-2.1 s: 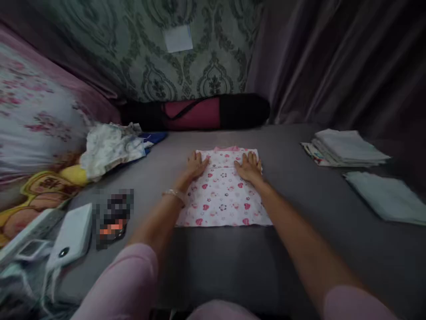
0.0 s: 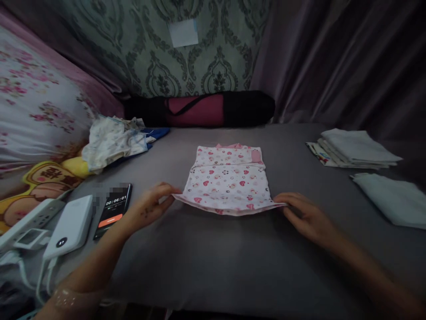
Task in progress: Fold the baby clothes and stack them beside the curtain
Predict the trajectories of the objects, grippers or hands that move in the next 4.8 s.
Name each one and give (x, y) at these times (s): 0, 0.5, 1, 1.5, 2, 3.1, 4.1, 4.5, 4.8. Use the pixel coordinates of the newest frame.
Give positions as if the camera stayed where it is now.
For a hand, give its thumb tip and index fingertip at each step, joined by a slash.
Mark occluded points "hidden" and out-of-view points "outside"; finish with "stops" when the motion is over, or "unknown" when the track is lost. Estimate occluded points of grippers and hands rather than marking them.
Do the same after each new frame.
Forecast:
pink patterned baby garment: (228, 180) (228, 163) (228, 159) (228, 160) (228, 161) (233, 161) (227, 161) stops
left hand: (175, 197)/(183, 195) (188, 149)/(188, 150) (194, 145)/(197, 144) (195, 143)/(195, 148) (196, 152)/(196, 157) (211, 155)/(212, 148) (216, 156)/(204, 149) (214, 156)/(202, 149) (203, 159)/(197, 154)
right hand: (283, 207)/(273, 203) (268, 149)/(266, 150) (260, 143)/(260, 142) (258, 147)/(258, 153) (261, 156)/(263, 155) (215, 160)/(214, 150) (234, 158)/(239, 150) (247, 158)/(251, 150) (253, 159)/(259, 152)

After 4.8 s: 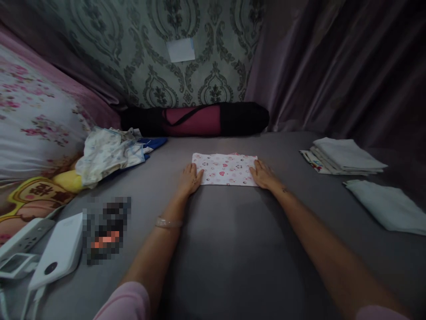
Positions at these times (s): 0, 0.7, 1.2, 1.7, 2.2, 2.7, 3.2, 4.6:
pink patterned baby garment: (225, 170) (224, 169) (226, 170) (226, 169) (229, 169) (228, 170) (228, 169) (239, 178)
left hand: (202, 169)/(195, 164) (201, 171)/(195, 165) (201, 171)/(195, 165) (197, 169)/(196, 165) (192, 169)/(195, 164) (187, 162)/(189, 161) (190, 163)/(191, 161) (232, 189)/(228, 195)
right hand: (251, 167)/(256, 161) (240, 166)/(245, 158) (223, 165)/(229, 158) (219, 163)/(224, 155) (211, 166)/(216, 157) (193, 165)/(195, 157) (199, 172)/(196, 166) (263, 175)/(264, 176)

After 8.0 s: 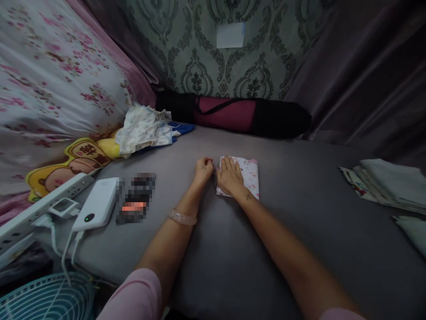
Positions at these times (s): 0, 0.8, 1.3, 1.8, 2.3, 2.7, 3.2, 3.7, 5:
pink patterned baby garment: (240, 177) (239, 177) (241, 177) (228, 159) (246, 179) (235, 176) (234, 175) (238, 177) (240, 179)
left hand: (210, 162)/(213, 161) (227, 167)/(222, 175) (236, 172)/(231, 173) (235, 148)/(229, 147) (257, 158)/(250, 155) (262, 181)/(254, 167) (261, 170)/(254, 163) (240, 165)/(234, 157) (230, 170)/(223, 164)
right hand: (218, 168)/(223, 158) (246, 187)/(241, 176) (279, 182)/(270, 181) (279, 183)/(272, 181) (278, 183)/(271, 183) (277, 183)/(270, 183) (277, 183)/(271, 183) (276, 185)/(269, 184) (250, 177)/(254, 177)

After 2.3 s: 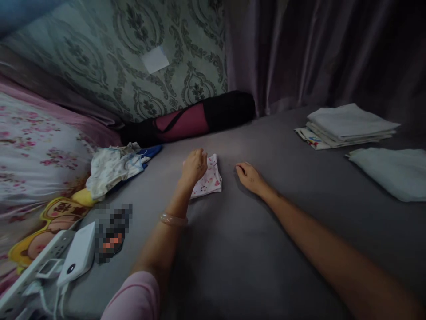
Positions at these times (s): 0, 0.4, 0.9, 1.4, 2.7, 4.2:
pink patterned baby garment: (207, 176) (200, 177) (201, 176) (206, 176) (202, 178) (403, 166)
left hand: (206, 154)/(204, 153) (224, 171)/(216, 161) (220, 162)/(216, 158) (201, 165)/(197, 160) (189, 174)/(184, 171) (207, 188)/(207, 185)
right hand: (237, 167)/(233, 169) (236, 168)/(233, 170) (235, 168)/(233, 170) (236, 170)/(232, 171) (210, 173)/(215, 170) outside

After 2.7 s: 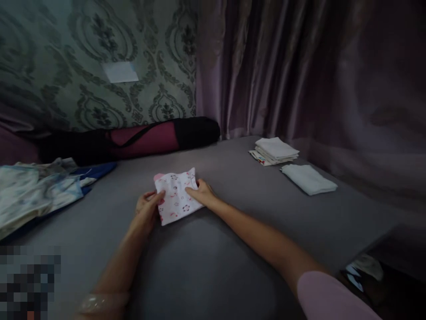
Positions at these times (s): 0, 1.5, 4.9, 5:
pink patterned baby garment: (178, 196) (306, 175) hidden hidden
white baby shirt with blue trim: (33, 194) hidden (151, 195) (159, 194)
left hand: (164, 193)/(156, 190) (185, 206)/(183, 203) (121, 147)/(122, 137) (138, 149)/(140, 141)
right hand: (186, 190)/(191, 187) (320, 173)/(318, 170) (223, 165)/(221, 163) (197, 172)/(196, 168)

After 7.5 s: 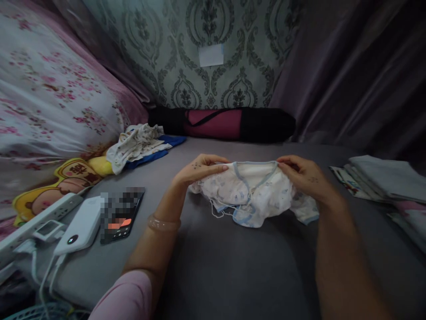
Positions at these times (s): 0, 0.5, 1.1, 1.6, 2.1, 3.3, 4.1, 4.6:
white baby shirt with blue trim: (252, 192) (248, 180) (251, 137) (261, 149) (255, 146) (262, 166) (271, 157) (250, 200)
left hand: (228, 169)/(232, 165) (223, 149)/(221, 153) (221, 94)/(219, 100) unknown
right hand: (279, 164)/(275, 163) (279, 150)/(274, 151) (294, 101)/(291, 108) (291, 121)/(293, 128) (301, 117)/(296, 124) (315, 118)/(305, 126) (337, 112)/(323, 120) (274, 160)/(274, 162)

